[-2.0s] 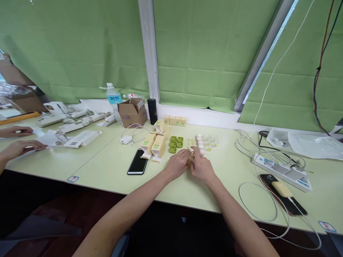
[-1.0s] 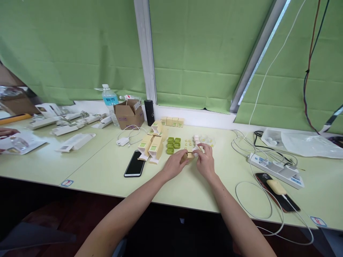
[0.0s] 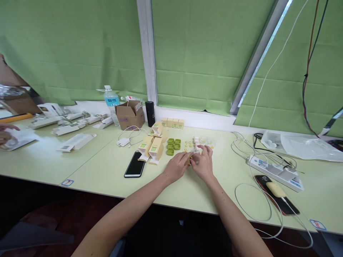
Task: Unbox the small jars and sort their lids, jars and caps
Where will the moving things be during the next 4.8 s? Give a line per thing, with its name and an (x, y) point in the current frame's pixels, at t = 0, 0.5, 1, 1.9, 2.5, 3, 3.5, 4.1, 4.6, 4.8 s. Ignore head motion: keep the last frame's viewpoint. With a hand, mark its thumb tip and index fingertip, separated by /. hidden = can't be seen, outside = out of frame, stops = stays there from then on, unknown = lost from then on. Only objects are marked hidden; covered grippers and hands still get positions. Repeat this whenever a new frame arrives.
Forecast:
small yellow carton with green label: (189, 158) (186, 152) (182, 148) (197, 142) (196, 142) (195, 144) (189, 140) (192, 144) (190, 141) (193, 143)
green square lid: (196, 154) (202, 150) (195, 165) stops
clear plastic jar: hidden (198, 152) (193, 167) stops
left hand: (187, 164)/(192, 152) (183, 158)/(183, 146) (182, 154)/(179, 142) (192, 148)/(188, 136) (189, 155)/(187, 141) (186, 148)/(189, 143) (184, 147)/(182, 143) (186, 148)/(185, 145) (184, 147)/(182, 143) (188, 149)/(184, 143)
right hand: (192, 158)/(192, 160) (209, 147)/(208, 150) (199, 161)/(198, 163) (201, 142)/(200, 141) (196, 147)/(193, 141) (192, 150)/(196, 141) (212, 141)/(206, 148) (201, 143)/(201, 144) (214, 144)/(226, 137) (201, 143)/(205, 139)

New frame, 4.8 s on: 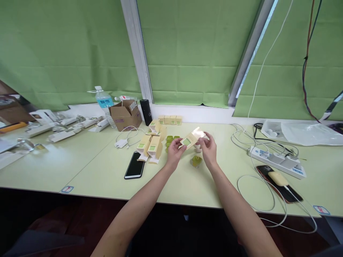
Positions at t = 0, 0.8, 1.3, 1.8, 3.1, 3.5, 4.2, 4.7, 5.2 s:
small yellow carton with green label: (191, 138) (195, 140) (192, 139) (194, 139) (193, 142) (194, 145) (188, 142) (183, 134) (169, 123)
left hand: (187, 145)/(182, 140) (188, 147)/(185, 142) (191, 150)/(182, 143) (189, 148)/(185, 142) (193, 151)/(186, 141) (188, 146)/(188, 149) (184, 143)/(183, 144) (180, 138)/(178, 141) (170, 128)/(167, 124)
right hand: (199, 138)/(203, 133) (194, 141)/(200, 135) (191, 144)/(198, 134) (196, 140)/(199, 136) (195, 141)/(193, 141) (193, 144)/(194, 142) (190, 146)/(192, 147) (194, 141)/(196, 138) (199, 140)/(198, 139)

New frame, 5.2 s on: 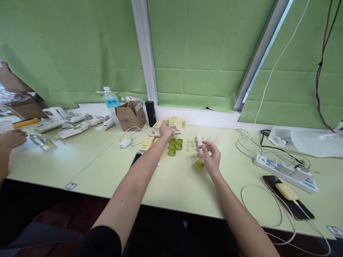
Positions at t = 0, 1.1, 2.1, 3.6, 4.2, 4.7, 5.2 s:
small yellow carton with green label: (173, 126) (148, 142) stops
green square lid: (198, 166) (198, 166) (199, 165) (198, 156) (177, 147) (179, 147) (183, 149)
clear plastic jar: (198, 169) (198, 169) (197, 168) (193, 159) (194, 163) (217, 155) (217, 153)
small white round pot: hidden hidden hidden (194, 158) (179, 146) (181, 147) (184, 150)
left hand: (174, 130)/(171, 126) (141, 147)/(143, 142) (198, 174)/(201, 161) (198, 163)/(197, 150) (185, 148)/(177, 142) (185, 149)/(179, 144) (190, 153)/(183, 146)
right hand: (203, 145)/(202, 144) (200, 147)/(199, 145) (201, 152)/(200, 154) (200, 152)/(199, 156) (195, 164)/(193, 164) (222, 155)/(217, 153) (213, 150)/(210, 149)

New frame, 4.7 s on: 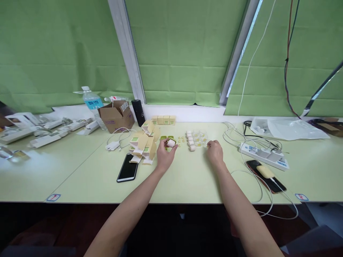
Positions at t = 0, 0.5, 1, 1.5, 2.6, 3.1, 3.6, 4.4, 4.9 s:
green square lid: (170, 143) (174, 145) (178, 149) (179, 148) (179, 150) (180, 149) (182, 149) (176, 145) (176, 144)
small white round pot: (171, 143) (175, 145) (181, 150) (183, 149) (182, 150) (184, 150) (186, 149) (195, 143) (194, 152)
left hand: (176, 145)/(170, 140) (181, 148)/(174, 142) (180, 155)/(179, 144) (182, 149)/(183, 144) (177, 149)/(182, 146) (179, 149)/(182, 146) (185, 153)/(183, 147) (179, 149)/(176, 141) (177, 149)/(174, 141)
right hand: (212, 147)/(207, 146) (202, 143)/(200, 142) (181, 153)/(180, 147) (184, 153)/(181, 145) (183, 153)/(180, 148) (184, 153)/(182, 148) (185, 151)/(185, 147) (194, 146)/(195, 141) (195, 154)/(193, 150)

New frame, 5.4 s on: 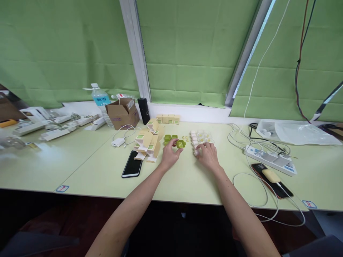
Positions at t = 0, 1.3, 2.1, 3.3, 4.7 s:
left hand: (182, 148)/(179, 141) (182, 148)/(179, 140) (182, 144)/(182, 146) stops
right hand: (199, 154)/(197, 149) (188, 146)/(189, 137) (184, 149)/(184, 140) (182, 150)/(182, 141) (181, 151)/(183, 141)

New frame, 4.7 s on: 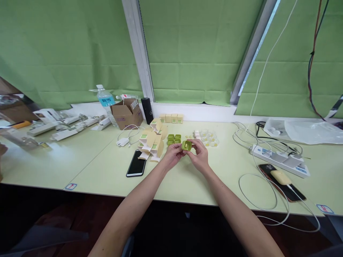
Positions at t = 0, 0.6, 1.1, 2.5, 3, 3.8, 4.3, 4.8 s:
green square lid: (187, 146) (186, 144) (186, 143) (174, 138) (177, 139) (179, 146) stops
left hand: (186, 147)/(185, 147) (184, 145)/(186, 144) (186, 149)/(186, 140) (178, 140)/(173, 135) (180, 142)/(173, 139) (179, 149)/(179, 150) (179, 151)/(180, 151) (175, 148)/(178, 148)
right hand: (184, 150)/(187, 141) (186, 149)/(188, 139) (189, 147)/(188, 146) (197, 144)/(193, 146) (194, 146)/(192, 147) (208, 146)/(205, 146) (206, 147)/(203, 147) (206, 147)/(203, 147)

